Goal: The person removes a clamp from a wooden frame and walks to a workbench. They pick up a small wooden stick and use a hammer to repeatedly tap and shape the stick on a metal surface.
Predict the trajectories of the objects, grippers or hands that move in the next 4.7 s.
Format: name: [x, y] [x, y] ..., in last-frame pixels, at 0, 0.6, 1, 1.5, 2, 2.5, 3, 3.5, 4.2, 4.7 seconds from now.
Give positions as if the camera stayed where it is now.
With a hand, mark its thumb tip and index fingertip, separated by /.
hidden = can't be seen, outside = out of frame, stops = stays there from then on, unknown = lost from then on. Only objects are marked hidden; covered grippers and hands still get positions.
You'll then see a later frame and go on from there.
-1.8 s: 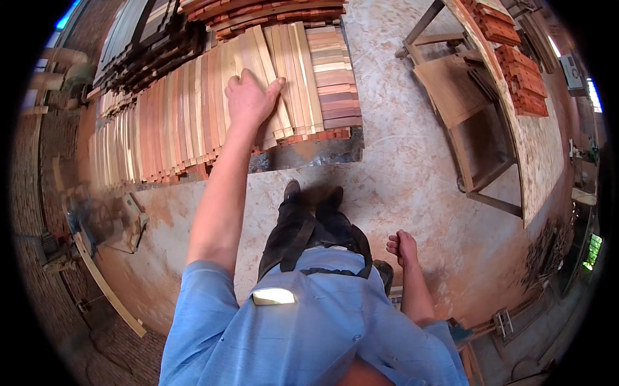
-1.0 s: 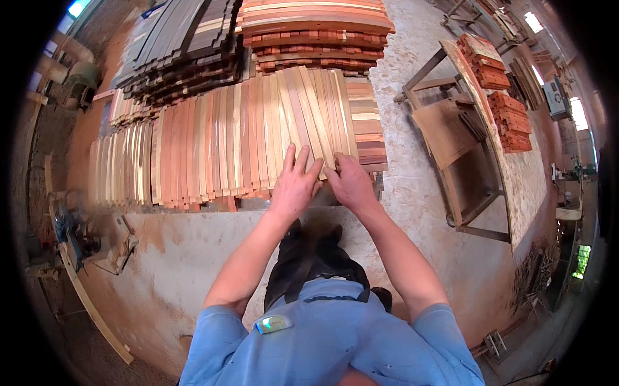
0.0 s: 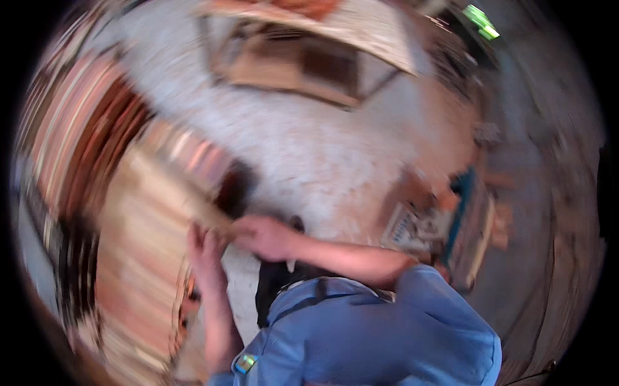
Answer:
pale wooden slat with tenon ends: [186, 200] [319, 154] [402, 162] [328, 183] [292, 179] [278, 108] [224, 57] [164, 46] [129, 29] hidden
left hand: [207, 230]/[200, 219] [344, 190]/[338, 177] [410, 193]/[409, 186] [326, 195]/[320, 191] [297, 199]/[287, 200] [296, 129]/[284, 132] [243, 67]/[234, 73] [179, 41]/[176, 53] [132, 28]/[124, 38] outside
right hand: [237, 242]/[230, 233] [386, 222]/[381, 219] [459, 249]/[456, 248] [421, 218]/[419, 220] [395, 156]/[394, 162] [366, 108]/[363, 112] [317, 56]/[316, 62] [247, 4]/[243, 8] outside/[189, 3] outside

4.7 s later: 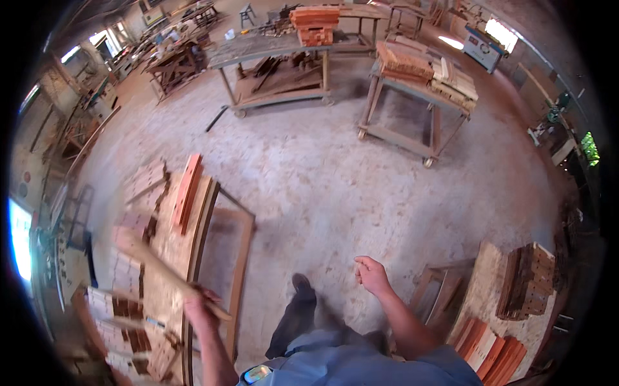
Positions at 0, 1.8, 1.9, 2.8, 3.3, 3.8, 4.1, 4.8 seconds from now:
pale wooden slat with tenon ends: [174, 278] [157, 127] [157, 126] [261, 144] [280, 120] [332, 143] [362, 172] [403, 372]
claw hammer with black handle: [217, 118] [217, 118] [217, 118] [221, 116] [211, 122] [257, 153] [252, 211] [292, 385]
left hand: [197, 289]/[198, 289] [158, 111]/[160, 115] [167, 121]/[170, 125] [261, 135]/[266, 135] [279, 109]/[287, 106] [324, 134]/[330, 133] [354, 163]/[358, 162] [398, 361]/[401, 361]
right hand: [359, 264]/[355, 260] [211, 121]/[215, 123] [209, 123]/[213, 125] [221, 122]/[222, 123] [216, 100]/[217, 102] [246, 136]/[242, 141] [256, 196]/[253, 199] [294, 375]/[283, 372]

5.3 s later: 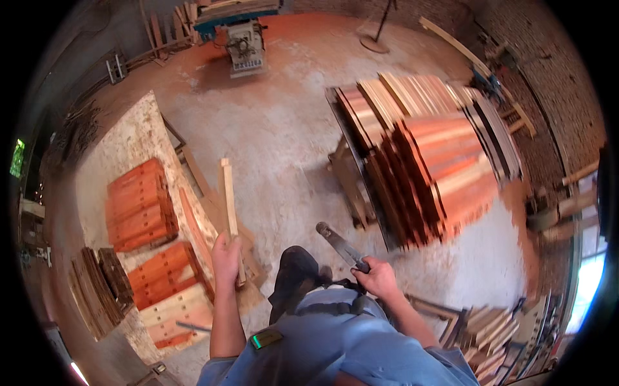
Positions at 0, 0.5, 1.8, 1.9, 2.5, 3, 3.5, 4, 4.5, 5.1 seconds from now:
pale wooden slat with tenon ends: [231, 220] [219, 97] [222, 25] [223, 29] [269, 36] [278, 36] [276, 37] [287, 45] [314, 54] [318, 56]
claw hammer with black handle: [354, 259] [302, 98] outside outside outside outside outside outside outside outside
left hand: [236, 238]/[236, 234] [220, 107]/[221, 109] [227, 26]/[228, 28] [227, 29]/[228, 31] [271, 35]/[276, 37] [280, 36]/[284, 35] [280, 36]/[285, 35] [292, 43]/[297, 43] [318, 52]/[322, 52] [321, 53]/[326, 54]
right hand: [354, 271]/[359, 266] [305, 124]/[314, 126] outside outside outside outside outside outside outside [226, 0]/[228, 2]

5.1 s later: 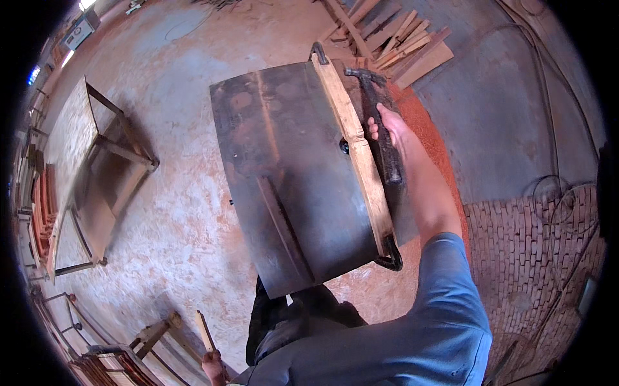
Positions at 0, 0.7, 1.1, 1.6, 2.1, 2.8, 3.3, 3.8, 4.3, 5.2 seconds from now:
pale wooden slat with tenon ends: [210, 345] [215, 342] [207, 350] [216, 361] [191, 367] [169, 344] [121, 325] [104, 278] [159, 248] [279, 223]
claw hammer with black handle: [379, 124] [393, 123] [374, 121] [286, 139] [163, 274] [40, 226] [39, 222] [39, 222] [39, 222] hidden
dark brown wooden push stick: [284, 230] [284, 230] [284, 230] [284, 230] [284, 230] [284, 230] [284, 230] [284, 230] [287, 218] [331, 290]
left hand: [215, 350]/[217, 356] [227, 350]/[226, 353] [220, 354]/[222, 359] [226, 361]/[232, 365] [202, 368]/[209, 370] [179, 346]/[185, 349] [133, 331]/[137, 333] [104, 283]/[111, 288] [155, 254]/[161, 255] [224, 153]/[226, 164]
right hand: [377, 105]/[371, 113] [388, 104]/[384, 116] [377, 99]/[373, 112] [271, 90]/[274, 96] [175, 267]/[183, 271] [51, 233]/[54, 233] [65, 245]/[70, 245] [242, 241]/[255, 236] [297, 252]/[308, 250] [319, 323]/[327, 324]

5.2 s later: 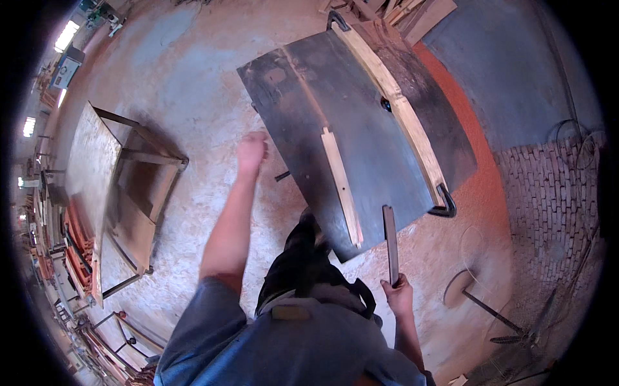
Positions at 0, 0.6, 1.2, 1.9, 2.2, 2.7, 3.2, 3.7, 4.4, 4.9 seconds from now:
pale wooden slat with tenon ends: [341, 187] [341, 187] [341, 187] [402, 170] [403, 163] [404, 164] [397, 151] [384, 127] [346, 74] [336, 60]
dark brown wooden push stick: [392, 246] [388, 259] [400, 234] [442, 262] [441, 259] [439, 251] [436, 241] [430, 214] [403, 143] [383, 129]
left hand: [266, 132]/[269, 142] [245, 109]/[256, 108] [318, 183]/[299, 169] [406, 173]/[385, 169] [402, 164]/[386, 158] [404, 165]/[388, 159] [397, 154]/[382, 149] [383, 128]/[367, 124] [346, 74]/[333, 77] [341, 64]/[336, 70]
right hand: [384, 282]/[391, 281] [379, 291]/[388, 292] [399, 271]/[406, 267] [435, 293]/[435, 282] [437, 290]/[438, 277] [436, 281]/[438, 268] [431, 271]/[435, 256] [427, 249]/[428, 236] [405, 185]/[407, 176] [392, 175]/[392, 168]

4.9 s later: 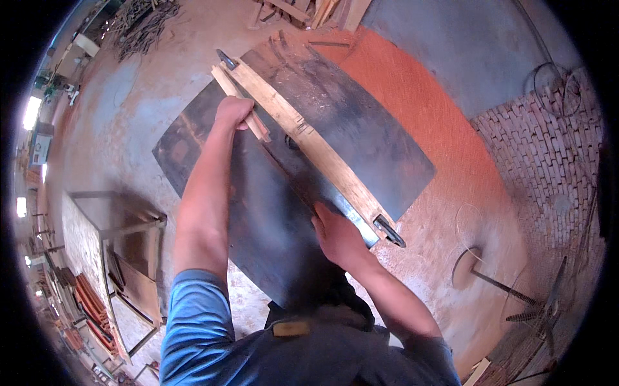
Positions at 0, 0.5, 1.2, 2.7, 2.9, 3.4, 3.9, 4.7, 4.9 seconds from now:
pale wooden slat with tenon ends: [241, 103] [234, 191] [272, 236] [267, 260] [266, 262] [247, 279] [246, 295] [237, 279] [224, 271]
dark brown wooden push stick: [290, 179] [347, 248] [355, 269] [291, 267] [290, 269] [271, 284] [258, 296] [263, 281] [255, 272]
left hand: [250, 104]/[249, 111] [239, 202]/[245, 188] [285, 254]/[285, 240] [277, 295]/[272, 282] [274, 298]/[269, 284] [260, 312]/[255, 295] [250, 311]/[251, 301] [245, 311]/[239, 294] [234, 305]/[230, 288]
right hand: [319, 222]/[322, 211] [370, 289]/[368, 273] [373, 309]/[372, 296] [288, 317]/[297, 305] [287, 319]/[296, 307] [275, 327]/[287, 318] [267, 330]/[278, 322] [265, 329]/[272, 318] [258, 324]/[263, 311]

